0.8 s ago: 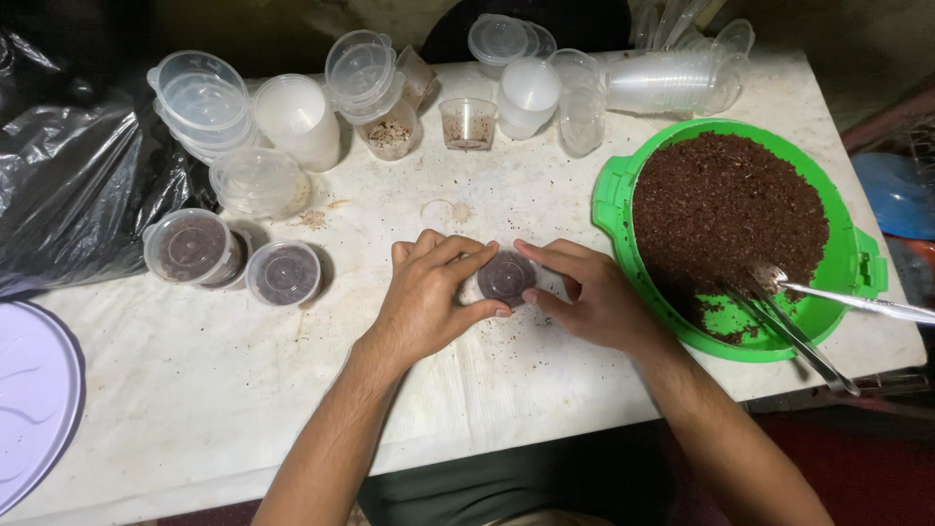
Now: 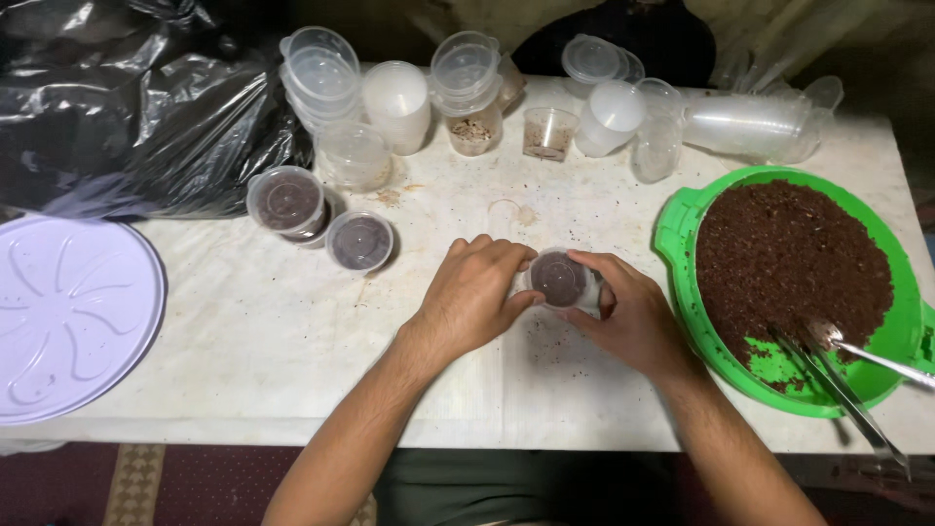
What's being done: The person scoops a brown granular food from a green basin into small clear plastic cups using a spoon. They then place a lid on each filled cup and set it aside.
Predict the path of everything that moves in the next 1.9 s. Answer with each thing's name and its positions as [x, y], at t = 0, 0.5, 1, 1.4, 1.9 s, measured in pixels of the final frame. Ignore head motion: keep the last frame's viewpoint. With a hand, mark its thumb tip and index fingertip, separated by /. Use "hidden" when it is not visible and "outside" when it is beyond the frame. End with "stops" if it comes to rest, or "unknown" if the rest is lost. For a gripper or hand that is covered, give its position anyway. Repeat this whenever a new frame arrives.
small lidded clear plastic cup filled with brown granules: [557, 279] [435, 241] [372, 229] [357, 229] [357, 229]
left hand: [528, 299]/[532, 258] [418, 293]/[391, 247] [360, 282]/[323, 247] [409, 290]/[370, 252] [779, 414]/[788, 409]
right hand: [578, 313]/[575, 256] [466, 272]/[448, 223] [399, 261]/[372, 207] [430, 271]/[416, 203] [887, 332]/[890, 316]

